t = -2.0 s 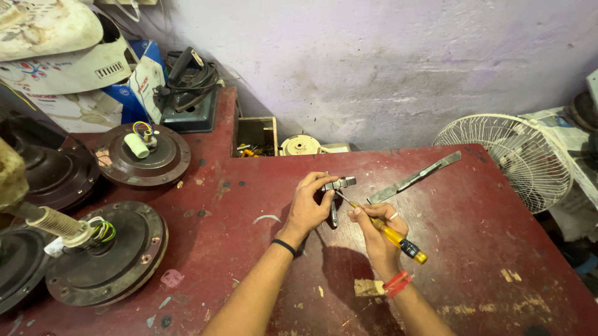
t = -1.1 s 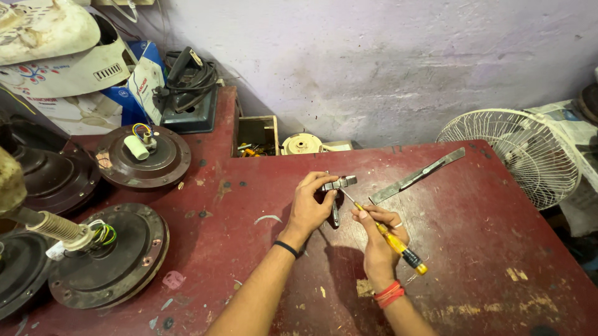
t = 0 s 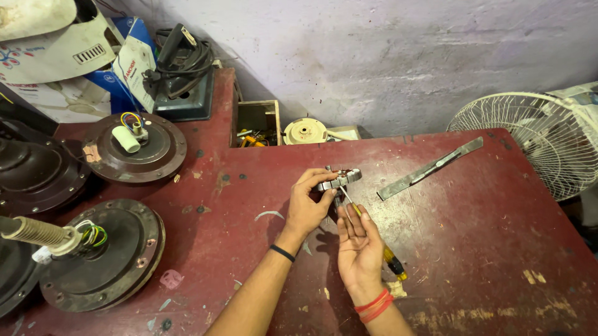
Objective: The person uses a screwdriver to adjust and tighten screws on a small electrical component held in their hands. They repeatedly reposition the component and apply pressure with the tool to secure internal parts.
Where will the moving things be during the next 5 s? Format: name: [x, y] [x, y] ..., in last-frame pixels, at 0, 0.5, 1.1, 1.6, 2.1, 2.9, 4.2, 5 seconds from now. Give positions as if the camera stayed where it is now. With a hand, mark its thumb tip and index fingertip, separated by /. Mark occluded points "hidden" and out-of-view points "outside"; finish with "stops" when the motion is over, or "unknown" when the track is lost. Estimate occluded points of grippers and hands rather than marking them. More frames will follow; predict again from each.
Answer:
yellow-handled screwdriver: [377, 241] [370, 255] [379, 313] [403, 223] [390, 254] [373, 291] stops
right hand: [366, 217]/[358, 206] [349, 225]/[349, 211] [358, 226]/[356, 214] [397, 186]/[406, 193] [382, 207]/[392, 206] [352, 215]/[352, 212] [361, 181]/[360, 179] [355, 205]/[354, 204]

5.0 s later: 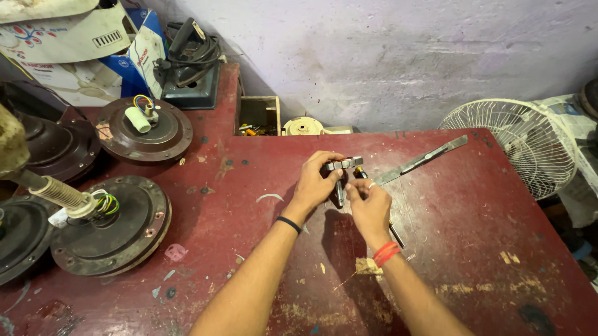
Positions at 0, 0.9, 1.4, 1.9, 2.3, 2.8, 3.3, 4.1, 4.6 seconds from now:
yellow-handled screwdriver: [367, 183] [367, 183] [367, 183] [367, 183] [367, 183] [367, 183] [367, 183] [371, 196] [423, 195]
left hand: [340, 172]/[340, 157] [343, 172]/[342, 158] [342, 173]/[341, 157] [335, 176]/[342, 156] [323, 178]/[339, 161] [331, 176]/[339, 155] [338, 177]/[339, 158] stops
right hand: [349, 186]/[349, 185] [340, 238]/[339, 228] [345, 180]/[342, 179] [345, 190]/[344, 186] [348, 155]/[352, 156] [351, 167]/[353, 167] [347, 190]/[348, 192] [377, 220]/[388, 212] [375, 182]/[380, 183]

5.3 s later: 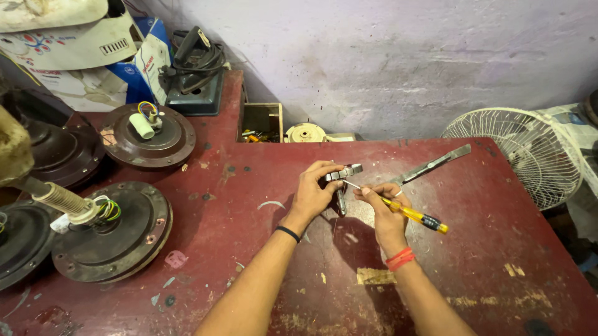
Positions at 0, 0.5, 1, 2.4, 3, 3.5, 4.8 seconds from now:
yellow-handled screwdriver: [404, 210] [427, 192] [400, 119] [371, 119] [372, 197] hidden hidden
left hand: [341, 184]/[342, 167] [342, 182]/[341, 168] [343, 180]/[337, 161] [340, 181]/[335, 168] [342, 181]/[339, 169] [340, 180]/[343, 168] [329, 187]/[327, 168]
right hand: [368, 190]/[374, 191] [380, 176]/[383, 166] [363, 143]/[362, 145] [353, 150]/[357, 147] [373, 234]/[382, 230] [346, 185]/[346, 184] [338, 194]/[345, 187]

